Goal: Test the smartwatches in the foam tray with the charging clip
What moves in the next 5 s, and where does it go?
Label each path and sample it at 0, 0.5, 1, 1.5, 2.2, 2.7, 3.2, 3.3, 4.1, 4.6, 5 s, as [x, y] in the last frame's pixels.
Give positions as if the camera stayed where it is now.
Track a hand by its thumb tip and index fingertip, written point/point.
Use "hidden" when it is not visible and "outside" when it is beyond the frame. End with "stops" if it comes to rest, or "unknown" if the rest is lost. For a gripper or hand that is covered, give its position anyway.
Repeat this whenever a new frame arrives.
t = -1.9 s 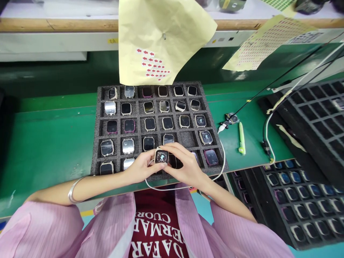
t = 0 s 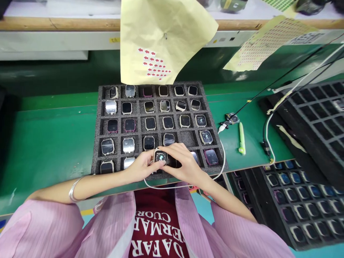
black charging clip with white cable: hidden hidden hidden [160, 153] [152, 152] hidden hidden hidden hidden hidden hidden
silver square smartwatch: [161, 158] [162, 160] [162, 160] [186, 138] hidden hidden [183, 139] stops
silver square smartwatch: [169, 140] [169, 140] [169, 140] [169, 140] [171, 137] [160, 144] [146, 152] [148, 152] [152, 159] stops
left hand: [168, 161]/[166, 160] [169, 165]/[168, 165] [169, 165]/[168, 163] [169, 169]/[166, 159] [160, 170]/[160, 160] unknown
right hand: [160, 163]/[158, 149] [165, 169]/[160, 151] [166, 174]/[161, 151] [180, 147]/[180, 132] [171, 140]/[172, 132] unknown

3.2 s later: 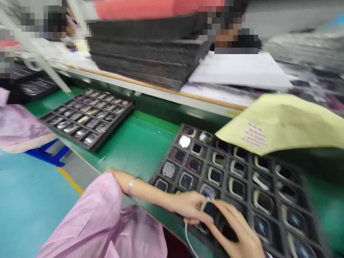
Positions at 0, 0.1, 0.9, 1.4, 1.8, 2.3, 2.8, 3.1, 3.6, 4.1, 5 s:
silver square smartwatch: [210, 211] [211, 212] [216, 225] [218, 224] [213, 222] [213, 223] [213, 224] [214, 226] [212, 227] [212, 227] [212, 217]
left hand: [219, 229]/[205, 220] [218, 226]/[208, 220] [223, 238]/[213, 232] [220, 239]/[216, 238] [217, 233]/[214, 227] [218, 235]/[214, 229] [217, 236]/[215, 230] [218, 238]/[217, 232] [217, 240]/[215, 234] [216, 238]/[214, 233] [217, 211]/[211, 225]

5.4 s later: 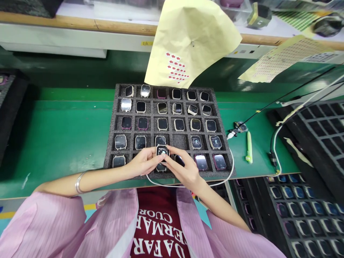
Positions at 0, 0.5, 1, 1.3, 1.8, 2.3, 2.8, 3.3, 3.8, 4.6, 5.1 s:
silver square smartwatch: [162, 152] [167, 159] [166, 155] [163, 156] [164, 157] [166, 159] [165, 156] [164, 156] [166, 156] [166, 159] [169, 168]
left hand: [167, 155]/[168, 159] [169, 164]/[173, 158] [169, 162]/[172, 155] [168, 162]/[170, 157] [167, 163]/[169, 159] [169, 164]/[172, 158] [167, 162]/[167, 156] [167, 161]/[165, 155] [170, 167]/[170, 156] [166, 168]/[164, 149] [164, 175]/[165, 159]
right hand: [168, 162]/[162, 155] [166, 168]/[168, 146] [166, 162]/[164, 145] [164, 162]/[161, 146] [163, 165]/[162, 148] [165, 165]/[164, 149] [168, 164]/[163, 146] [166, 164]/[162, 148] [165, 165]/[164, 149] [166, 167]/[162, 151] [166, 176]/[164, 155]

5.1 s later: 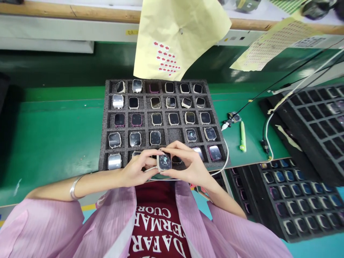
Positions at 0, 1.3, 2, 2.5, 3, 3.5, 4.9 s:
black charging clip with white cable: hidden [153, 147] [146, 147] hidden hidden hidden [130, 147]
silver square smartwatch: [164, 162] [177, 135] [175, 133] stops
silver square smartwatch: [155, 138] [155, 138] [153, 149] [146, 150] [147, 146] [147, 143] hidden
silver smartwatch with yellow battery: [135, 139] [135, 139] [135, 139] [135, 139] [135, 139] [135, 139] [131, 146]
left hand: [160, 169]/[160, 153] [155, 158]/[155, 144] [152, 157]/[152, 149] [152, 156]/[149, 150] [152, 150]/[148, 147] [153, 148]/[150, 144] [136, 164]/[138, 152]
right hand: [162, 170]/[159, 149] [176, 141]/[171, 130] [154, 154]/[152, 141] [149, 158]/[143, 144] [150, 153]/[145, 138] [149, 154]/[146, 137] [137, 153]/[134, 142]

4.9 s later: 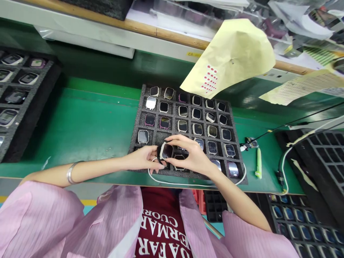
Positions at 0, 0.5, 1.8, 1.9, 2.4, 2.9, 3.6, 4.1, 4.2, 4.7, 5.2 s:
black charging clip with white cable: [159, 152] [158, 149] [152, 156] [151, 155] [159, 157] [158, 154] [155, 155] [154, 154] [154, 154] [151, 160] [157, 157]
silver smartwatch with yellow battery: [166, 151] [170, 149] [173, 165] [172, 166] [171, 177] [172, 160] [175, 158] [175, 156] [175, 157] [176, 164] [171, 179]
left hand: [165, 169]/[165, 158] [167, 160]/[163, 149] [168, 166]/[168, 158] [169, 168]/[164, 157] [173, 181]/[165, 155] [174, 169]/[166, 153] [173, 160]/[170, 155] [169, 159]/[169, 153] [170, 160]/[170, 155] [169, 165]/[175, 161] [170, 182]/[168, 151]
right hand: [168, 159]/[166, 148] [172, 155]/[169, 145] [178, 175]/[172, 152] [177, 179]/[171, 155] [174, 193]/[171, 164] [182, 163]/[170, 151] [180, 163]/[173, 149] [179, 162]/[174, 146] [179, 163]/[174, 147] [178, 175]/[174, 152] [174, 194]/[172, 166]

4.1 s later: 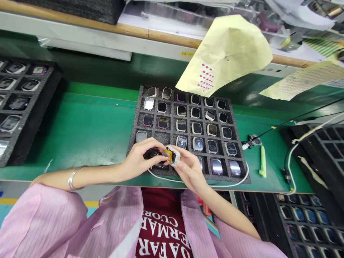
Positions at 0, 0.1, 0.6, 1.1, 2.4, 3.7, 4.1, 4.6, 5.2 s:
black charging clip with white cable: [151, 153] [151, 153] [147, 160] [154, 156] [158, 162] [166, 148] [163, 151] [156, 157] [155, 160]
silver smartwatch with yellow battery: [172, 156] [172, 156] [172, 163] [167, 178] [196, 157] [179, 159] [179, 163] [173, 172] [176, 166]
left hand: [167, 158]/[166, 152] [167, 159]/[167, 155] [165, 164]/[171, 161] [167, 181]/[165, 151] [169, 174]/[167, 160] [176, 156]/[173, 151] [180, 160]/[173, 156] [171, 169]/[166, 157] [170, 168]/[168, 165]
right hand: [176, 162]/[172, 146] [175, 162]/[171, 146] [175, 174]/[170, 151] [170, 194]/[168, 165] [208, 168]/[192, 150] [181, 168]/[180, 149] [179, 175]/[179, 152] [175, 195]/[173, 162] [178, 175]/[177, 153]

